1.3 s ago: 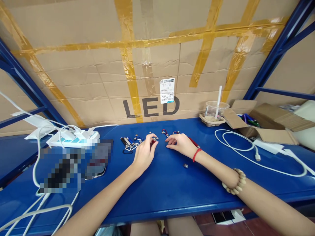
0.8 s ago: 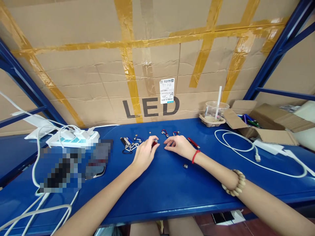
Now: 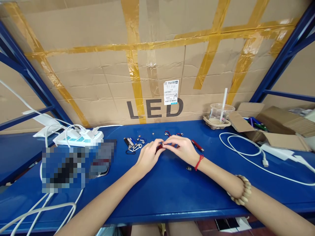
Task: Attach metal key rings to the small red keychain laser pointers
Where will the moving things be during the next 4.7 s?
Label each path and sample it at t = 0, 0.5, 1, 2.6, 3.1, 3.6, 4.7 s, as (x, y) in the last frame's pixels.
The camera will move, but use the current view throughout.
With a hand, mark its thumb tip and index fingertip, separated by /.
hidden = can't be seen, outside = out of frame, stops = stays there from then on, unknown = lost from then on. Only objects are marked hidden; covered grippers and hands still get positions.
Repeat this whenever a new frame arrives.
left hand: (163, 148)/(163, 143) (163, 148)/(164, 144) (162, 147)/(163, 145) (157, 144)/(159, 142) (158, 144)/(159, 142) (159, 145)/(159, 143) (162, 147)/(161, 147)

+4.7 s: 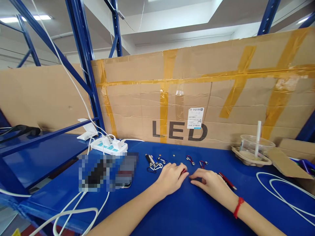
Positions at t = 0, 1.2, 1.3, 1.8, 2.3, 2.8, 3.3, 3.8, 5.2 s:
left hand: (188, 172)/(186, 172) (187, 171)/(185, 170) (187, 171)/(185, 170) (190, 174)/(189, 174) (191, 176)/(189, 175) (192, 177)/(188, 176) (191, 176)/(187, 175) (189, 172)/(186, 171) (191, 176)/(189, 173)
right hand: (192, 180)/(190, 180) (190, 177)/(189, 174) (191, 176)/(189, 173) (193, 173)/(191, 170) (192, 175)/(193, 170) (192, 173)/(193, 170) (193, 171)/(192, 170) (193, 173)/(193, 171) (195, 169)/(192, 169)

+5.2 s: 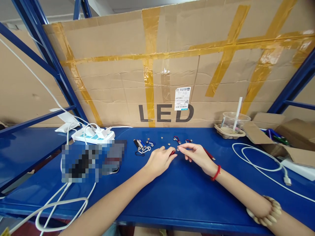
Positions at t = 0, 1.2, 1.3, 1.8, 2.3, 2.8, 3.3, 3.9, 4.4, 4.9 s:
right hand: (178, 148)/(177, 148) (178, 149)/(176, 148) (178, 149)/(176, 149) (178, 151)/(177, 151) (181, 147)/(182, 153) (180, 152)/(178, 153) (180, 154)/(177, 152) stops

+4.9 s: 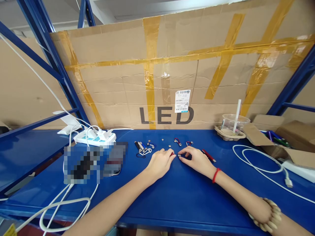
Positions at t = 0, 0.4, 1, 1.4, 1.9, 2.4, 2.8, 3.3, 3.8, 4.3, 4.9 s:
red keychain laser pointer: (172, 155) (172, 154) (172, 154) (172, 155) (172, 155) (171, 154) (172, 155) (176, 158) (174, 156) (175, 162) (175, 163)
left hand: (175, 154)/(173, 156) (174, 154)/(173, 155) (175, 155)/(173, 155) (175, 155)/(173, 156) (175, 155)/(173, 155) (174, 154)/(172, 155) (174, 154)/(173, 157) (179, 158)/(178, 160) (177, 156)/(176, 158) (180, 162)/(178, 163) (180, 163)/(176, 162)

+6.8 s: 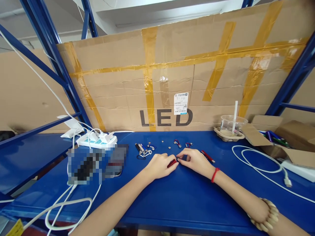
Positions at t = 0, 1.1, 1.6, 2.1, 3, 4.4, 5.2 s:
red keychain laser pointer: (172, 163) (171, 163) (172, 164) (173, 164) (172, 164) (171, 154) (170, 158)
left hand: (177, 163)/(173, 162) (176, 163)/(173, 162) (176, 164)/(173, 162) (178, 165)/(174, 163) (177, 164)/(173, 163) (173, 155)/(173, 155) (174, 157)/(173, 158)

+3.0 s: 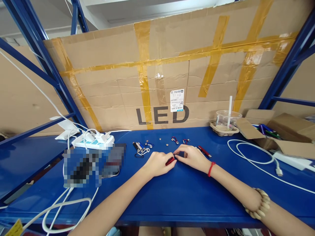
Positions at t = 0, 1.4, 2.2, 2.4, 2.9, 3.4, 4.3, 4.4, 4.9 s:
red keychain laser pointer: (170, 161) (168, 151) (168, 155) (167, 155) (166, 155) (167, 153) (159, 148) (157, 147) (154, 146)
left hand: (174, 161)/(171, 160) (171, 152)/(170, 152) (172, 154)/(170, 155) (170, 153)/(169, 154) (170, 153)/(167, 154) (170, 152)/(168, 152) (163, 146)/(161, 147) (161, 145)/(158, 145) (157, 144)/(155, 146)
right hand: (177, 155)/(175, 156) (174, 161)/(171, 160) (175, 161)/(172, 161) (175, 160)/(172, 161) (171, 160)/(172, 161) (169, 157)/(171, 160) (174, 151)/(173, 151) stops

